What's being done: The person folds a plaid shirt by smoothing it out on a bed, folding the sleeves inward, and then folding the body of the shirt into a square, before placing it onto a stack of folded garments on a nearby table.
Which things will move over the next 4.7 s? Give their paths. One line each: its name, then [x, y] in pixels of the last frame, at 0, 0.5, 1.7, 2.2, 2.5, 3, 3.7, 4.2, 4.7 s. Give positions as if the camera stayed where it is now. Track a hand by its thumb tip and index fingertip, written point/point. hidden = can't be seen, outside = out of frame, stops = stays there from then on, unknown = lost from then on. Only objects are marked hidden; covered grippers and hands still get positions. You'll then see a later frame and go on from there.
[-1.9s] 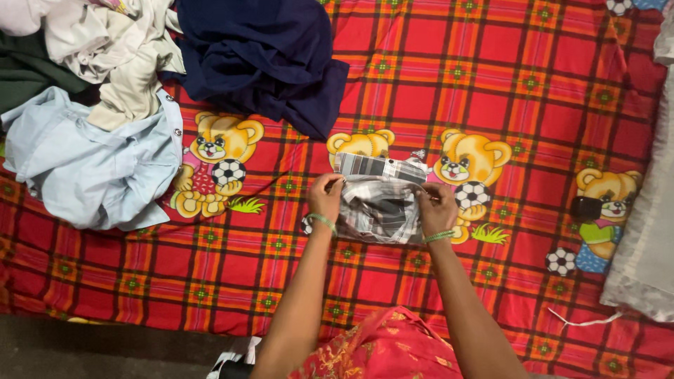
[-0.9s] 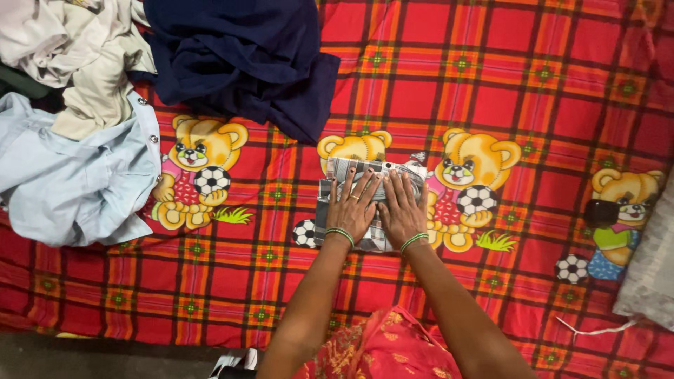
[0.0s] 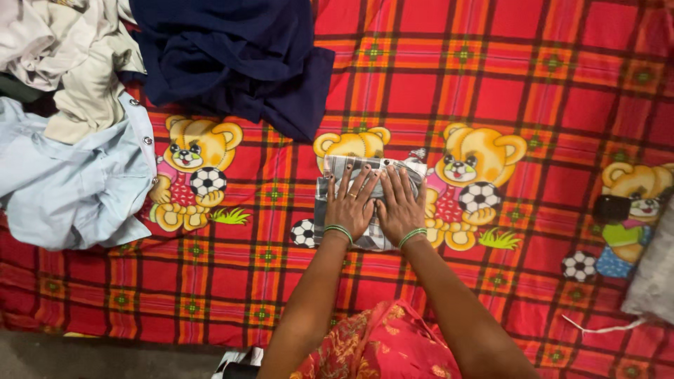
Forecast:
folded plaid shirt: [372, 203] [372, 203] [369, 208] [370, 209] [371, 211] [382, 233] outside outside outside
left hand: [371, 203]/[376, 174] [348, 220]/[334, 192] [342, 225]/[330, 216] [345, 231]/[330, 213] [346, 233]/[323, 216] [354, 262]/[343, 236] outside outside outside
right hand: [378, 202]/[384, 175] [393, 219]/[410, 193] [398, 227]/[401, 220] [399, 227]/[402, 216] [399, 227]/[405, 216] [413, 248]/[430, 235] outside outside outside

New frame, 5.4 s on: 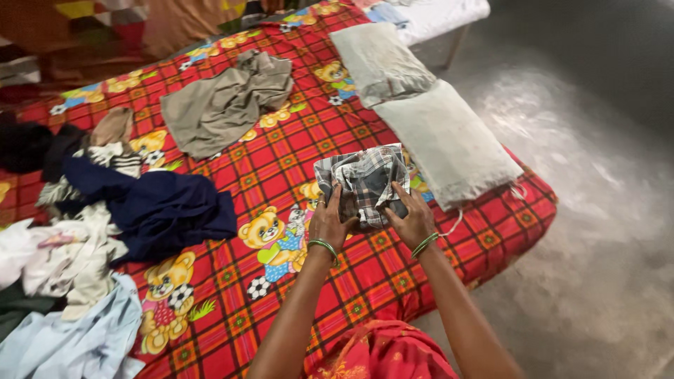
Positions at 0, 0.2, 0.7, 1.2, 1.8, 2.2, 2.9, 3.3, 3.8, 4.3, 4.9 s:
folded plaid shirt: [363, 186] [380, 183] [437, 158] [490, 151] [519, 147] [521, 132] [552, 119] [569, 118] [580, 110] [582, 86] [582, 63]
left hand: [357, 221]/[337, 183] [372, 216]/[356, 177] [422, 189]/[415, 149] [470, 182]/[465, 142] [496, 171]/[498, 134] [497, 157]/[501, 121] [528, 145]/[530, 109] [548, 145]/[549, 110] [562, 134]/[561, 101] [565, 109]/[566, 77] [571, 87]/[568, 56]
right hand: [386, 211]/[394, 180] [402, 208]/[412, 178] [455, 184]/[471, 155] [505, 177]/[524, 149] [530, 170]/[552, 148] [532, 155]/[554, 135] [564, 141]/[586, 119] [582, 141]/[602, 119] [591, 132]/[611, 110] [592, 106]/[610, 85] [594, 83]/[607, 60]

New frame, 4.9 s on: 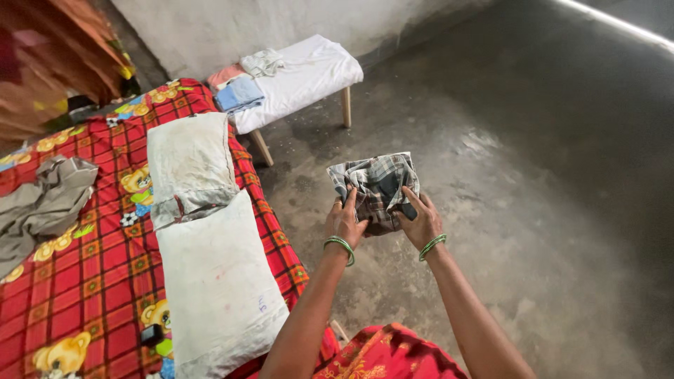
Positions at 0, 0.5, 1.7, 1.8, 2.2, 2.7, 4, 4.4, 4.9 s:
folded plaid shirt: [375, 192] [389, 163] [362, 88] [359, 83] [330, 70] [301, 48] [294, 50] [287, 51] [271, 55]
left hand: [367, 224]/[353, 185] [377, 204]/[358, 170] [352, 147]/[337, 117] [351, 142]/[335, 113] [328, 128]/[314, 100] [304, 106]/[292, 78] [300, 97]/[285, 72] [295, 100]/[282, 74] [282, 104]/[272, 77]
right hand: [397, 215]/[405, 186] [405, 191]/[407, 161] [379, 124]/[378, 98] [376, 120]/[374, 95] [352, 106]/[350, 82] [327, 86]/[326, 61] [318, 81]/[318, 58] [312, 83]/[314, 62] [300, 91]/[303, 71]

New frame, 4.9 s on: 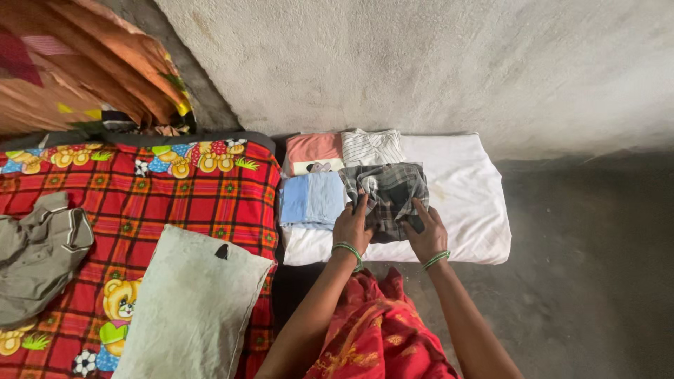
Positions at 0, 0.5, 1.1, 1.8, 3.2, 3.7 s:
folded plaid shirt: [384, 200] [354, 208] [322, 280] [311, 363] outside outside
left hand: [369, 230]/[364, 191] [359, 251]/[344, 217] [349, 332]/[328, 302] outside/[328, 374] outside outside
right hand: [403, 224]/[415, 197] [383, 238]/[388, 213] [369, 313]/[366, 288] outside/[373, 367] outside outside

